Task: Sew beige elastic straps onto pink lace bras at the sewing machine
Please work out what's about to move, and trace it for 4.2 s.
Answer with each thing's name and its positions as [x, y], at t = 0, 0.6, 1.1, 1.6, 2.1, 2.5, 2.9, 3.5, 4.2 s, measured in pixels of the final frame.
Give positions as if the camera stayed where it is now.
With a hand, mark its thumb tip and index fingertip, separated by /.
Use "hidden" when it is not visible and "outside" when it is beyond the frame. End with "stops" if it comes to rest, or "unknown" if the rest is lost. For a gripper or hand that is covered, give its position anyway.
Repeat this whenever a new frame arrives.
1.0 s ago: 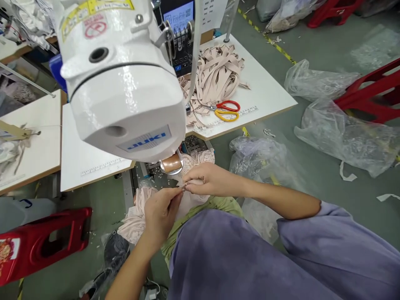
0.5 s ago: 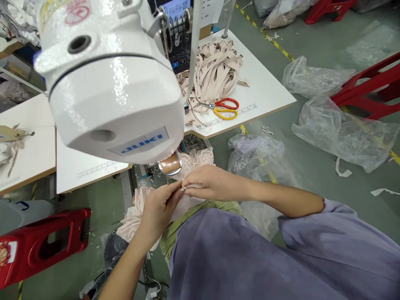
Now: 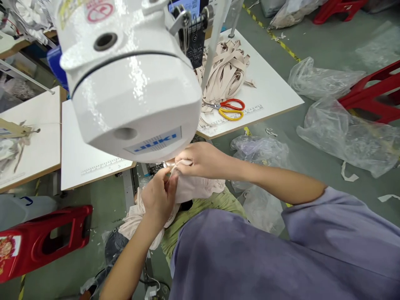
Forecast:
pink lace bra: [191, 187] [186, 185] [186, 181] [193, 174] [194, 172] [193, 172] [191, 173] [184, 174] [163, 201]
left hand: [174, 177]/[173, 172] [169, 177]/[173, 165] [167, 176]/[175, 165] [170, 173]/[174, 165] [170, 172]/[173, 165] [171, 172]/[174, 164] [169, 173]/[171, 161] [169, 174]/[168, 177] [153, 196]/[153, 196]
right hand: [181, 167]/[183, 171] [182, 166]/[174, 161] [187, 168]/[183, 151] [184, 152]/[175, 151] [182, 151]/[170, 147] [183, 151]/[171, 146] [182, 152]/[170, 145] [187, 159]/[186, 154] [164, 190]/[164, 189]

